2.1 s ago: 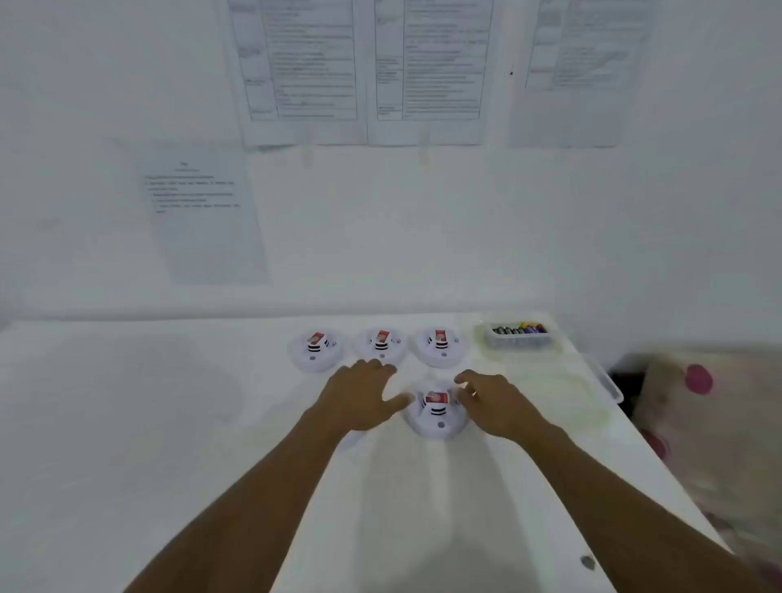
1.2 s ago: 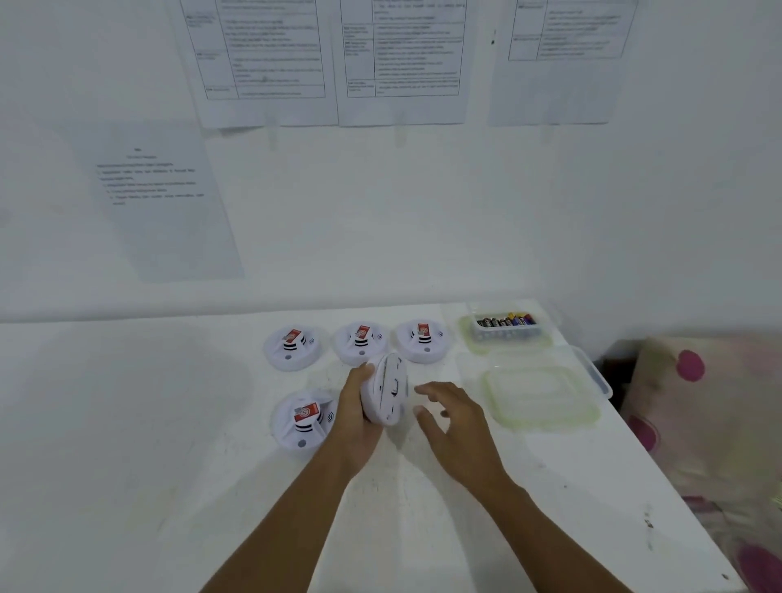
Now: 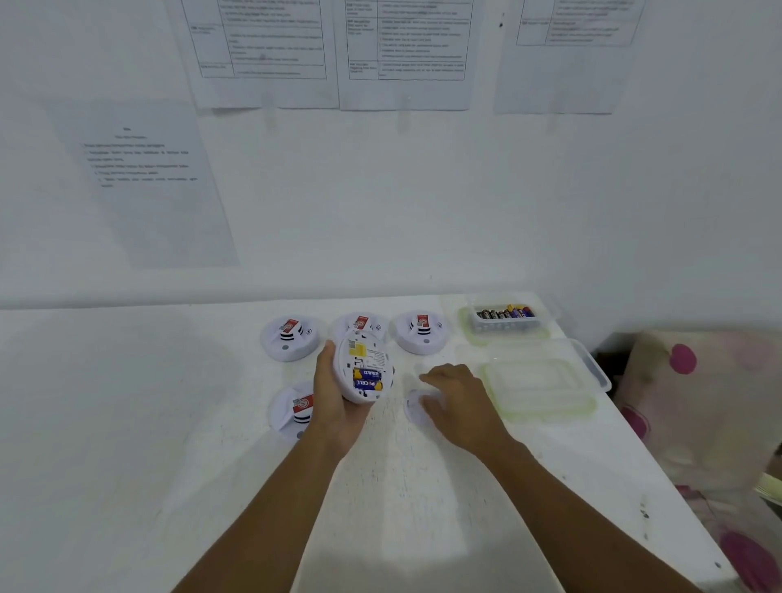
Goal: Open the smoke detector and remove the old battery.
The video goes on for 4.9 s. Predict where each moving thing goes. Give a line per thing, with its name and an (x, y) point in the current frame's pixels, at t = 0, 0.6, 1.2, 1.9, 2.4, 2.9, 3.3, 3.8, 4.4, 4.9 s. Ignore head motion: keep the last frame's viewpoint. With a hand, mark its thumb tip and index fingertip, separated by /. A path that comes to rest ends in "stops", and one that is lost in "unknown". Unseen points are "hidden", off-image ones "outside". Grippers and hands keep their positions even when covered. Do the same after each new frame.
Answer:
white round smoke detector: (363, 368) (367, 373) (370, 374) (371, 371) (418, 364) (423, 365) (407, 367) (406, 365) (407, 368) (397, 373)
white plastic mounting plate: (423, 403) (447, 400) stops
blue and yellow battery: (367, 374) (373, 380) (380, 382) (392, 376) (512, 380) (503, 381) stops
blue and yellow battery: (368, 385) (372, 392) (381, 393) (378, 391) (423, 382) (429, 384) (416, 385) (423, 373) (507, 382) (509, 381)
left hand: (335, 346)/(362, 339) (340, 350)/(373, 343) (348, 351)/(381, 347) (351, 348)/(385, 344) (390, 337)/(430, 334) (389, 338)/(432, 334) (383, 342)/(415, 337) (384, 338)/(419, 335) (386, 339)/(412, 333) (376, 347)/(397, 348)
right hand: (423, 394)/(418, 373) (380, 385)/(386, 358) (370, 395)/(387, 373) (384, 380)/(382, 373) (512, 361)/(511, 366) (499, 351)/(491, 352) (450, 387)/(432, 381) (435, 361)/(440, 358) (519, 371)/(510, 367) (431, 366)/(430, 365)

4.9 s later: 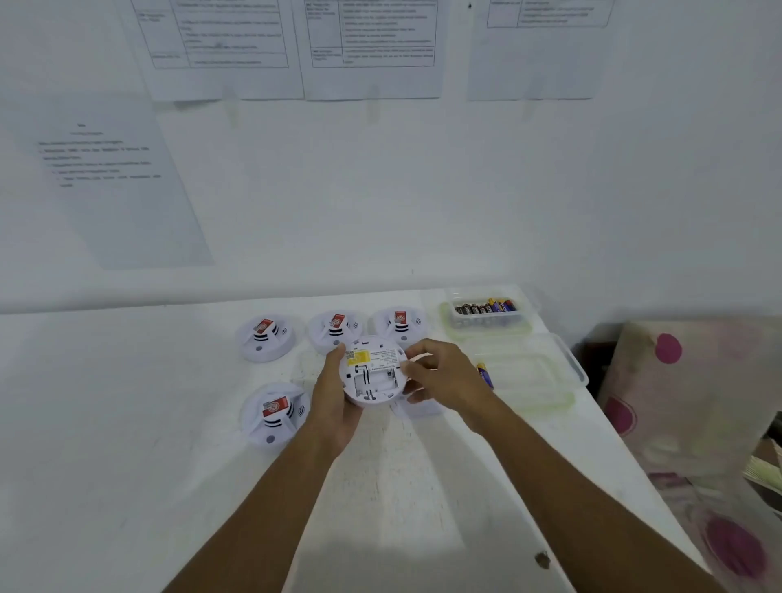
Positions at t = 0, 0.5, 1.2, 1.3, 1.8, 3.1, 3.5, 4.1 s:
white round smoke detector: (373, 372) (373, 390) (398, 391) stops
white round smoke detector: (275, 415) (275, 415) (274, 393) (273, 392) (260, 392) (221, 397) (223, 396) (236, 393)
white plastic mounting plate: hidden hidden hidden (280, 392) (268, 393) (297, 408) hidden hidden
blue and yellow battery: hidden hidden hidden hidden hidden (217, 415) (222, 413) (237, 411)
left hand: (347, 347)/(371, 347) (338, 385)/(335, 364) (292, 391)/(282, 367) (253, 376)/(272, 371) (220, 362)/(266, 361) (166, 370)/(225, 369) (176, 369)/(223, 368) (187, 368)/(235, 364)
right hand: (403, 366)/(402, 364) (397, 387)/(396, 387) (340, 380)/(330, 381) (308, 390)/(303, 381) (230, 414)/(255, 377) (283, 422)/(279, 411) (201, 420)/(226, 384) (203, 418)/(236, 386)

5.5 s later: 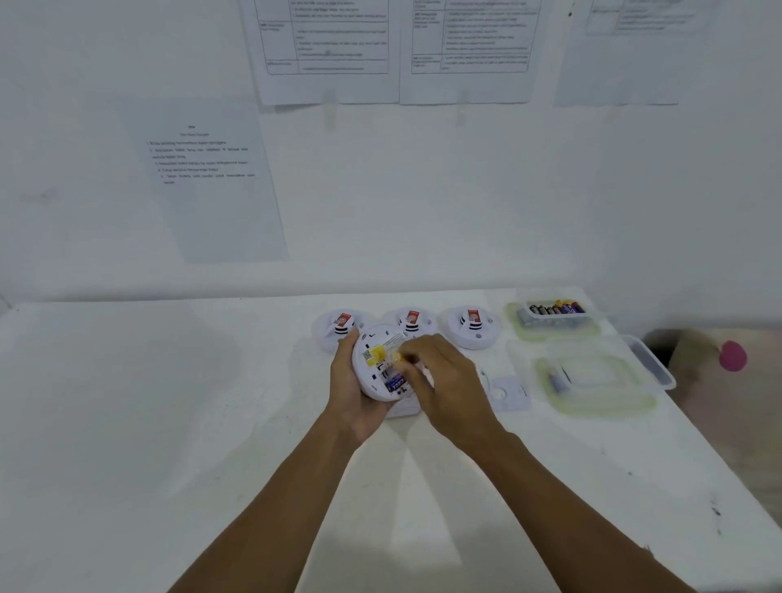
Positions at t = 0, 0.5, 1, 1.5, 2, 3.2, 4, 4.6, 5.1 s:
white round smoke detector: (384, 363) (467, 350) (490, 348) (485, 345) (488, 349) (495, 354) (344, 389) (331, 400) (332, 397)
white plastic mounting plate: (404, 407) (404, 407) (404, 407) (404, 407) (404, 407) (404, 407) (395, 403) (389, 401) (379, 399)
blue and yellow battery: (401, 363) (582, 365) (576, 375) stops
blue and yellow battery: (396, 381) (476, 366) (495, 364) (493, 360) (493, 368) (582, 374) stops
left hand: (360, 331)/(397, 331) (441, 315)/(482, 321) (469, 316)/(501, 321) (465, 319)/(488, 318) (467, 325)/(493, 320) (467, 321)/(496, 321) (356, 425)/(334, 366) (338, 431)/(317, 379) (322, 377)/(309, 351)
right hand: (400, 360)/(401, 356) (576, 347)/(575, 353) (584, 345)/(576, 349) (520, 359)/(516, 353) (515, 357)/(516, 358) (572, 340)/(570, 341) (378, 392)/(376, 379) (380, 436)/(378, 413) (379, 420)/(374, 396)

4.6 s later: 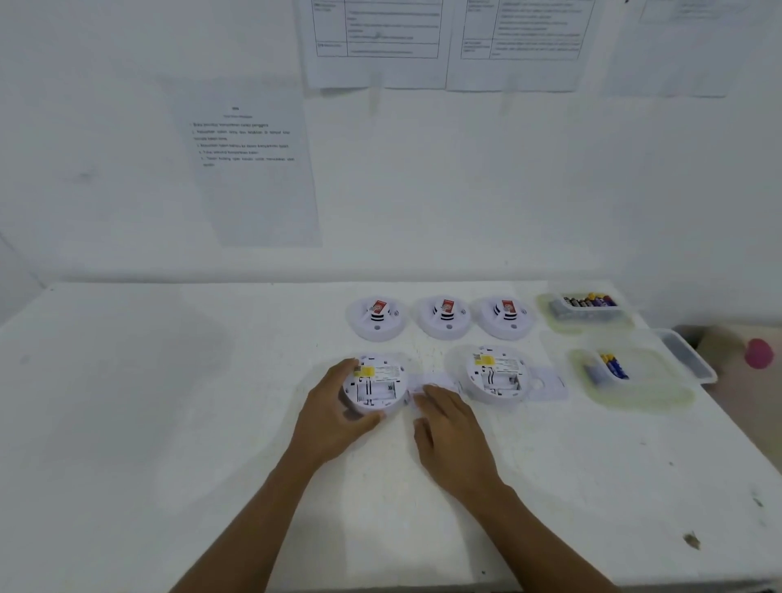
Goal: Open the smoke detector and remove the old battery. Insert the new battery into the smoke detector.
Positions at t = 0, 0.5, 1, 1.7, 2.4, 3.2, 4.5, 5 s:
white round smoke detector: (378, 317) (378, 317) (383, 315) (370, 285) (315, 300) (336, 297) (487, 312) (551, 325)
white plastic mounting plate: hidden hidden hidden (378, 284) (380, 324) (389, 325) stops
black battery: hidden hidden hidden hidden (321, 305) (343, 302) (561, 298) (629, 369)
black battery: hidden hidden hidden hidden (323, 311) (343, 307) (503, 328) (573, 344)
left hand: (385, 414)/(361, 363) (369, 361)/(351, 336) (400, 335)/(379, 309) (352, 262)/(382, 265) (293, 279)/(324, 282) (315, 275)/(348, 273) (472, 290)/(499, 288) (543, 301)/(558, 300)
right hand: (424, 420)/(418, 399) (424, 405)/(417, 381) (433, 342)/(418, 329) (372, 289)/(379, 270) (393, 307)/(377, 305) (369, 292)/(369, 283) (567, 292)/(563, 289) (635, 354)/(633, 357)

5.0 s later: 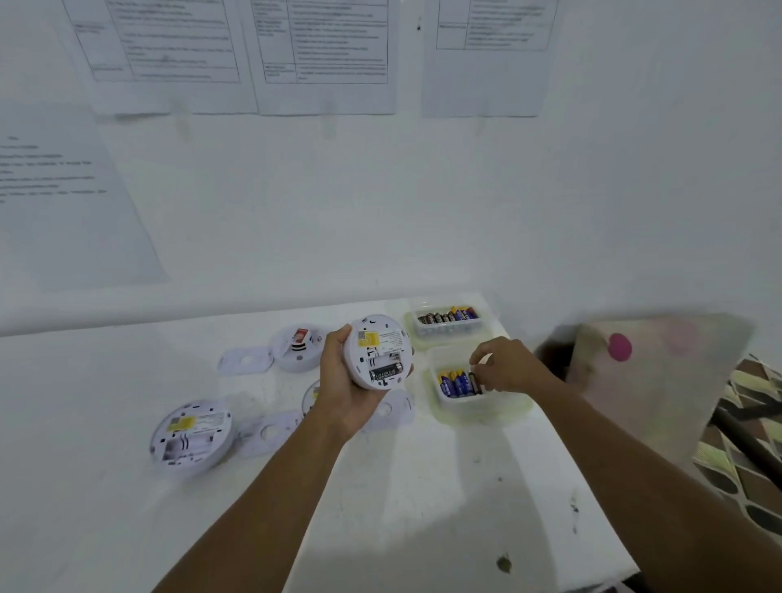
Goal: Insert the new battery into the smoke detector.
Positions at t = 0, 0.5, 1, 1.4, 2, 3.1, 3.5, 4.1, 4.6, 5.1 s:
white round smoke detector: (378, 351) (375, 358) (370, 363) (374, 357) (379, 357) (174, 338) (177, 355) (185, 354) stops
white round smoke detector: (299, 346) (299, 346) (299, 346) (299, 346) (299, 346) (299, 346) (299, 346) (299, 346) (244, 325) (187, 293)
black battery: (386, 370) (384, 375) (379, 382) (408, 358) (481, 380) (490, 380) stops
left hand: (357, 328)/(386, 323) (340, 327)/(382, 329) (341, 337)/(380, 338) (344, 330)/(379, 331) (347, 329)/(380, 330) (198, 371)/(167, 314) (195, 384)/(170, 336) (220, 357)/(192, 311) (312, 364)/(301, 329) (265, 298)/(302, 301)
right hand: (476, 368)/(474, 371) (435, 362)/(428, 362) (401, 375)/(394, 378) (420, 350)/(428, 346) (483, 366)/(477, 367) (237, 346)/(239, 344) (251, 381)/(244, 377) (265, 349)/(255, 345) (351, 344)/(329, 338) (281, 330)/(294, 308)

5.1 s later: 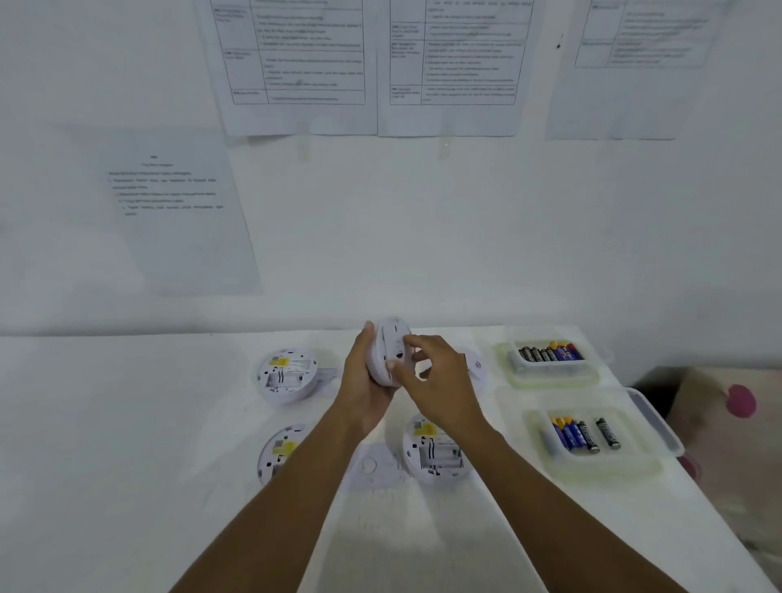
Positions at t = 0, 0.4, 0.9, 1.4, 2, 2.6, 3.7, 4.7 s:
white round smoke detector: (387, 351) (388, 353) (330, 347) (337, 349) (357, 352) (380, 369) (502, 387) (499, 388)
white plastic mounting plate: (397, 350) (399, 355) (396, 373) (398, 380) hidden hidden (431, 389) (431, 389)
red battery: hidden hidden (333, 355) (340, 357) (364, 360) (389, 385) (633, 433) (642, 446)
red battery: hidden hidden (336, 364) (343, 367) (365, 371) hidden (512, 407) (509, 411)
left hand: (377, 326)/(410, 331) (368, 328)/(405, 334) (305, 324)/(334, 324) (317, 326)/(348, 328) (334, 331)/(372, 330) (360, 350)/(399, 353) (479, 359)/(503, 357) (472, 361)/(506, 363)
right hand: (391, 362)/(401, 337) (387, 372)/(391, 348) (412, 356)/(395, 352) (402, 384)/(395, 371) (362, 368)/(368, 351) (379, 397)/(395, 379) (615, 407)/(620, 412) (536, 409)/(530, 405)

